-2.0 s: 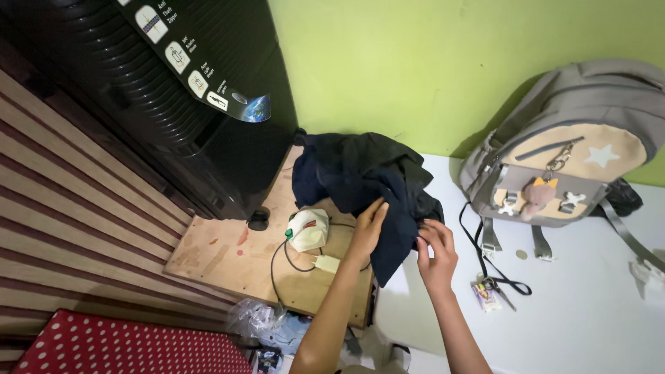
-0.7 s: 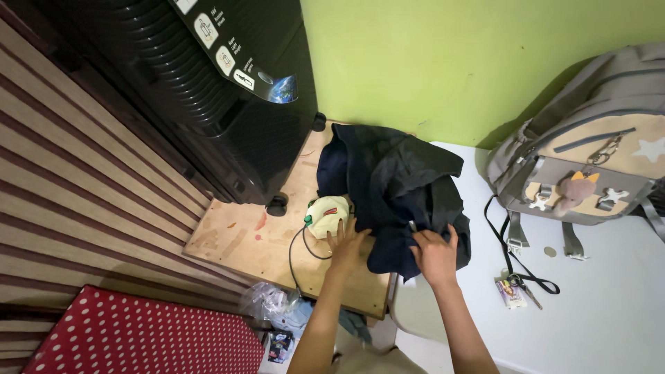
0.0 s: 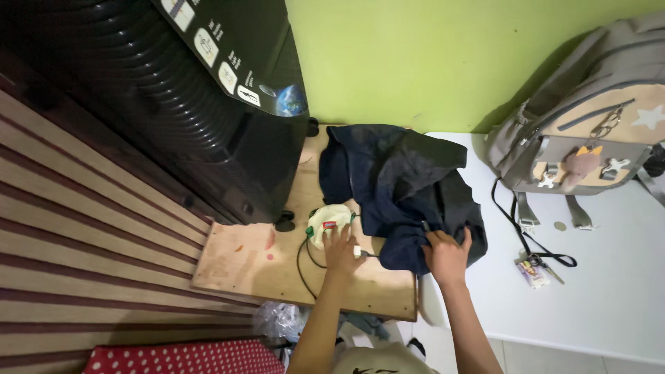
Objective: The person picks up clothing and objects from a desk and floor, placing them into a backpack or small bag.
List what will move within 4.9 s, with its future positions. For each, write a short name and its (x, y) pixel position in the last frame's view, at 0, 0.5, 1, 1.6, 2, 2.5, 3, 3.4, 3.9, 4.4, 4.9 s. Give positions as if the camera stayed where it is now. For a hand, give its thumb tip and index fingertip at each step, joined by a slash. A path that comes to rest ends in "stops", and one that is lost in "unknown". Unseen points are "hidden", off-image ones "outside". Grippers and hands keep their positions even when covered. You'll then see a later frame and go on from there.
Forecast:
dark navy jacket: (400, 192) (402, 190) (419, 210) (468, 250) (487, 274) (496, 280) (508, 292) (536, 320) (557, 364) outside outside
small white pouch with red label: (329, 223) (314, 219) (315, 222) (308, 222) stops
white charger with dark cable: (356, 251) (340, 252) (318, 250) (311, 256) stops
left hand: (365, 257)/(355, 243) (341, 256)/(334, 237) (356, 255)/(355, 237) (441, 258)/(432, 239) (459, 278)/(458, 269) (468, 289)/(472, 283) (497, 304)/(504, 302) (554, 356)/(562, 351) outside outside outside
right hand: (425, 246)/(427, 237) (432, 250)/(439, 243) (467, 277)/(473, 279) (541, 335)/(551, 339) (563, 367)/(571, 366) (570, 365)/(583, 370) (564, 364)/(578, 360) outside outside outside outside

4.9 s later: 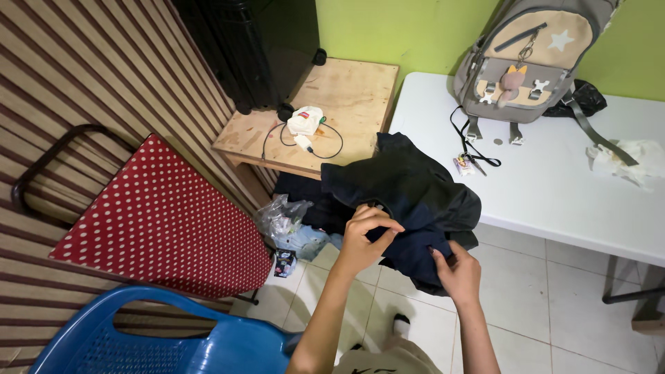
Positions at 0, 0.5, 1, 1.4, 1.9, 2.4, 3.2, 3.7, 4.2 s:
dark navy jacket: (410, 208) (409, 237) (416, 286) (408, 311) (358, 351) outside outside outside outside
left hand: (394, 230)/(397, 228) (373, 242)/(377, 239) (380, 277)/(383, 274) (355, 321)/(358, 315) outside outside outside outside outside
right hand: (433, 250)/(440, 249) (424, 261)/(427, 258) (430, 284)/(434, 282) (414, 303)/(420, 295) (378, 317)/(371, 299) (309, 340)/(299, 325) (215, 358)/(204, 352) (132, 321)/(115, 316) (51, 316)/(25, 313)

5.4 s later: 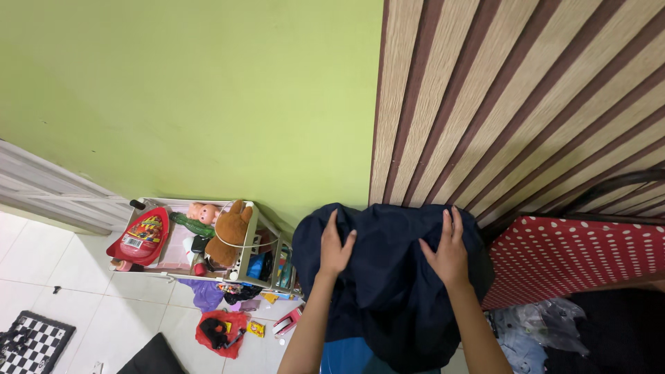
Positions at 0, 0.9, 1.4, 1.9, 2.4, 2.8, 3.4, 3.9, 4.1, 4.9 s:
dark navy jacket: (393, 275) (397, 287) (394, 291) (396, 292) (394, 291) (390, 284) (388, 281) (384, 278) stops
left hand: (353, 231)/(334, 211) (353, 240)/(339, 227) (338, 239)/(335, 244) (332, 229)/(329, 237) (327, 224)/(325, 239) (326, 217)/(325, 232) (327, 234)/(321, 223) (348, 251)/(337, 235) (367, 264)/(358, 247) (458, 349)/(456, 323)
right hand: (421, 239)/(448, 210) (441, 233)/(442, 215) (452, 236)/(457, 251) (441, 244)/(458, 246) (451, 234)/(464, 232) (454, 235)/(460, 229) (445, 254)/(462, 236) (430, 280)/(453, 259) (431, 297)/(461, 280) outside

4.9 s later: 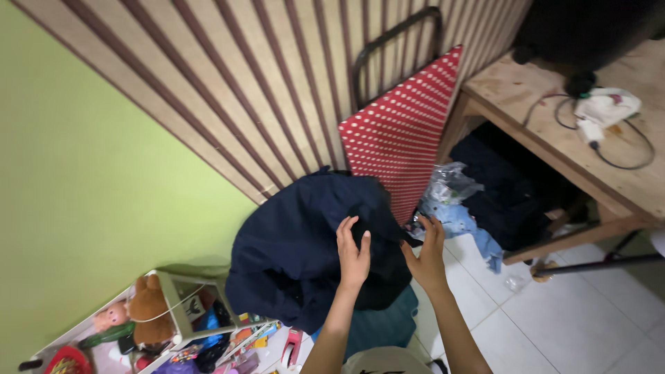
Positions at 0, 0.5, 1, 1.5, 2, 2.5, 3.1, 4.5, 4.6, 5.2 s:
left hand: (366, 232)/(356, 217) (473, 250)/(461, 230) (616, 300)/(603, 275) outside outside outside outside outside outside outside
right hand: (403, 242)/(420, 217) (498, 267)/(526, 245) (635, 320)/outside outside outside outside outside outside outside outside

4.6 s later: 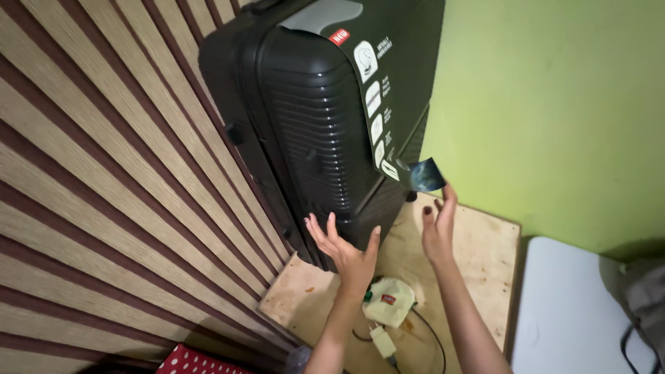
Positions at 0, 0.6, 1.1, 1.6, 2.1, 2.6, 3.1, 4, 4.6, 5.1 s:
black hard-shell suitcase: (332, 125) (332, 125) (344, 127) (347, 136) (355, 125) (389, 111) (437, 101) (412, 94) (405, 109) (407, 107)
left hand: (378, 229)/(329, 213) (385, 200)/(332, 185) (380, 173)/(326, 158) (371, 170)/(332, 152) (346, 169)/(308, 153) (337, 161)/(299, 140) (340, 142)/(301, 113) (379, 176)/(353, 148) (398, 198)/(373, 166) (419, 229)/(397, 193)
right hand: (427, 204)/(446, 180) (386, 95)/(413, 44) (362, 75)/(377, 17) (361, 56)/(367, 17) (329, 50)/(352, 7) (339, 43)/outside (388, 100)/(419, 40) (438, 172)/(489, 140) (442, 202)/(485, 164) (446, 240)/(489, 206)

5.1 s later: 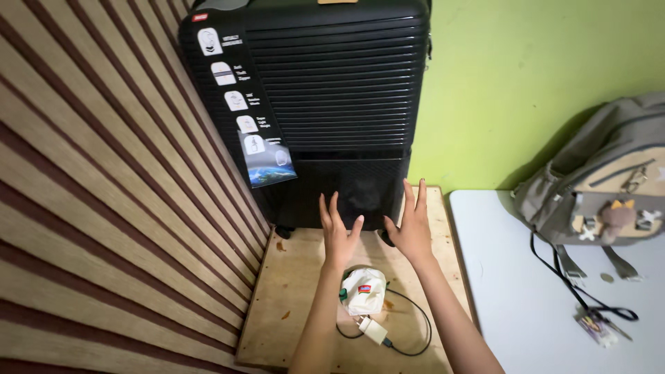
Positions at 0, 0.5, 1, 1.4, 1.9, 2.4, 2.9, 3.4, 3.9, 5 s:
grey and cream backpack: (603, 177) (603, 177) (603, 177) (603, 177) (603, 177) (603, 177) (603, 177) (630, 169) (640, 174) (551, 161)
left hand: (361, 218)/(334, 193) (420, 244)/(399, 212) (527, 276)/(507, 242) (619, 299)/(593, 262) outside/(640, 250) (655, 240)/(634, 213) (642, 206)/(622, 179) (595, 177)/(575, 162) (593, 178)/(586, 171) (498, 177)/(495, 166)
right hand: (385, 220)/(408, 180) (428, 244)/(464, 212) (527, 281)/(567, 253) (610, 306)/(655, 279) outside outside outside outside outside (593, 180)/(588, 172)

